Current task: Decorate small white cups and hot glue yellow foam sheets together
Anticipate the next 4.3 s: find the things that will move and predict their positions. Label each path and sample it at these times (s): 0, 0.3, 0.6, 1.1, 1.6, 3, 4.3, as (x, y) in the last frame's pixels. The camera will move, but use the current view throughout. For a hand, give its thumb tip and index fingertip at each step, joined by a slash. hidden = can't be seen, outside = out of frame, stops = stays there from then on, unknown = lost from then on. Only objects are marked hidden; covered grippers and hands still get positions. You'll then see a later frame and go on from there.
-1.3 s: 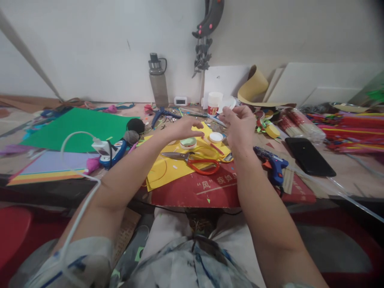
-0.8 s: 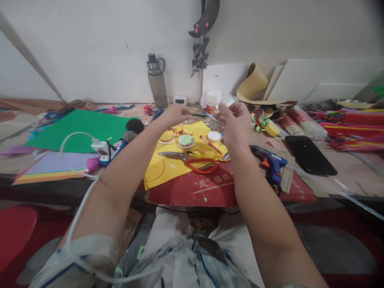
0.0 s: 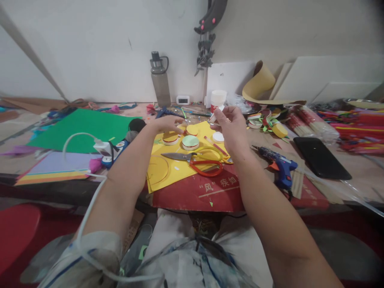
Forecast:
small white paper cup base: (217, 114) (213, 115) (209, 118) (219, 111) (215, 114) stops
red-rimmed cup base with yellow lining: (182, 128) (182, 126) (181, 112) (187, 110) (184, 128) hidden hidden
cup piece with yellow foam disc: (193, 130) (193, 130) (193, 130) (193, 130) (193, 130) (204, 117) (208, 115)
left hand: (183, 133)/(186, 122) (182, 133)/(185, 125) (183, 120)/(185, 105) (192, 119)/(189, 105) (189, 135)/(198, 122) (203, 119)/(205, 112) (210, 122)/(214, 111)
right hand: (214, 108)/(219, 112) (207, 113)/(218, 109) (199, 122)/(210, 112) (210, 114)/(221, 105) (205, 117)/(217, 110) stops

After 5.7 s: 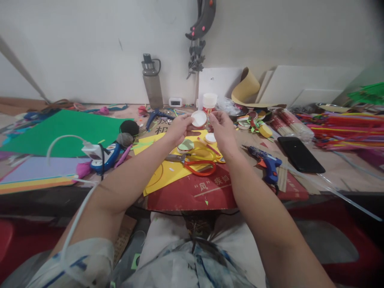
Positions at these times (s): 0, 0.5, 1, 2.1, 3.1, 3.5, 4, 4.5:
left hand: (196, 120)/(200, 116) (199, 120)/(204, 121) (202, 122)/(203, 120) (202, 122)/(202, 120) (202, 121)/(199, 120) (198, 120)/(195, 122) (194, 106)/(200, 119) (191, 106)/(200, 118)
right hand: (208, 112)/(210, 115) (205, 114)/(211, 121) (205, 119)/(209, 119) (203, 123)/(208, 120) (202, 125)/(203, 124) (194, 128)/(202, 111) (197, 125)/(201, 116) (196, 125)/(199, 115)

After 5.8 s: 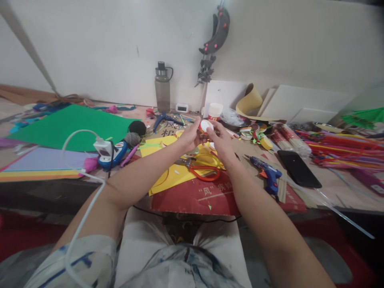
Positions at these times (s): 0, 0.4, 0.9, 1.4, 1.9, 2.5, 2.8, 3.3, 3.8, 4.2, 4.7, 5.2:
cup piece with yellow foam disc: (203, 129) (204, 128) (203, 129) (203, 129) (204, 127) (211, 120) (211, 122) (210, 124) (209, 124) (206, 122) (205, 126) (204, 129)
left hand: (201, 114)/(209, 125) (202, 114)/(209, 125) (201, 114)/(209, 125) (202, 113)/(209, 125) (202, 114)/(211, 121) (206, 120)/(213, 115) (207, 122)/(212, 120) (210, 126)/(212, 124) (211, 130)/(211, 125) (209, 127)/(209, 124) (204, 122)/(210, 123) (200, 119)/(210, 123)
right hand: (206, 128)/(206, 122) (205, 129)/(206, 122) (207, 128)/(207, 121) (206, 128)/(207, 122) (207, 127)/(208, 118) (209, 130)/(215, 115) (209, 131)/(213, 116) (207, 134)/(211, 120) (206, 134)/(211, 122) (206, 130)/(211, 121) (211, 126)/(214, 124) (205, 132)/(210, 122)

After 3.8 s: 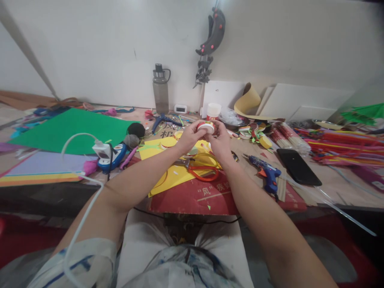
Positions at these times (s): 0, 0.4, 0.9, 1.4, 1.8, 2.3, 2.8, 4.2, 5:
small white paper cup base: (206, 129) (204, 127) (205, 128) (205, 126) (206, 126) (206, 126) (208, 125) (203, 135) (199, 141)
cup piece with yellow foam disc: (206, 124) (204, 123) (203, 127) (203, 130) (202, 129) (203, 130) (203, 128) (176, 110) (192, 127)
left hand: (209, 130)/(209, 125) (207, 128)/(206, 124) (202, 123)/(208, 123) (198, 120)/(207, 123) (199, 123)/(207, 124) (199, 122)/(206, 125) (199, 123)/(206, 124) (179, 111)/(180, 103) (194, 127)/(193, 125)
right hand: (204, 135)/(209, 122) (204, 131)/(209, 122) (209, 127)/(212, 125) (203, 133)/(208, 122) (205, 131)/(208, 123) (204, 132)/(209, 123) (206, 129)/(210, 124) (202, 139)/(205, 133) (197, 127)/(197, 127)

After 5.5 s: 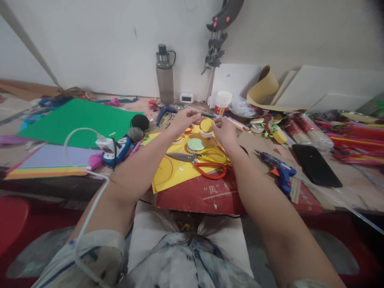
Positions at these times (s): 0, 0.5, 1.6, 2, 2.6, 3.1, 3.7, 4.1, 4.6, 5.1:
left hand: (201, 116)/(201, 116) (190, 105)/(190, 105) (186, 124)/(186, 126) (186, 123)/(186, 126) (185, 124)/(186, 126) (185, 121)/(186, 124) (189, 112)/(191, 115) (187, 110)/(189, 113) (189, 113)/(190, 116) (189, 109)/(190, 114)
right hand: (214, 127)/(212, 124) (211, 125)/(214, 118) (185, 151)/(184, 147) (187, 148)/(186, 145) (187, 149)/(186, 147) (193, 139)/(192, 140) (199, 133)/(197, 135) (171, 191)/(168, 174) (172, 174)/(173, 178) (172, 174)/(175, 177)

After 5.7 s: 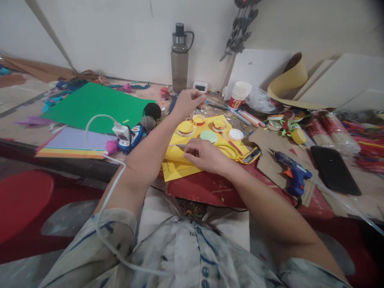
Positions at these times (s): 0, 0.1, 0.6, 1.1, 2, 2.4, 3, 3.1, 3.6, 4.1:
left hand: (205, 96)/(205, 101) (204, 91)/(203, 96) (201, 79)/(201, 86) (204, 87)/(203, 94) (205, 91)/(204, 98) (205, 93)/(204, 98) (204, 117)/(205, 115) (203, 117)/(203, 114) (204, 113)/(204, 113) (216, 97)/(215, 101)
right hand: (185, 154)/(187, 159) (185, 154)/(186, 159) (181, 167)/(181, 171) (177, 171)/(179, 169) (173, 170)/(176, 170) (174, 166)/(174, 169) (177, 166)/(167, 159) (177, 165)/(167, 160) (168, 177)/(169, 166) (171, 170)/(171, 166)

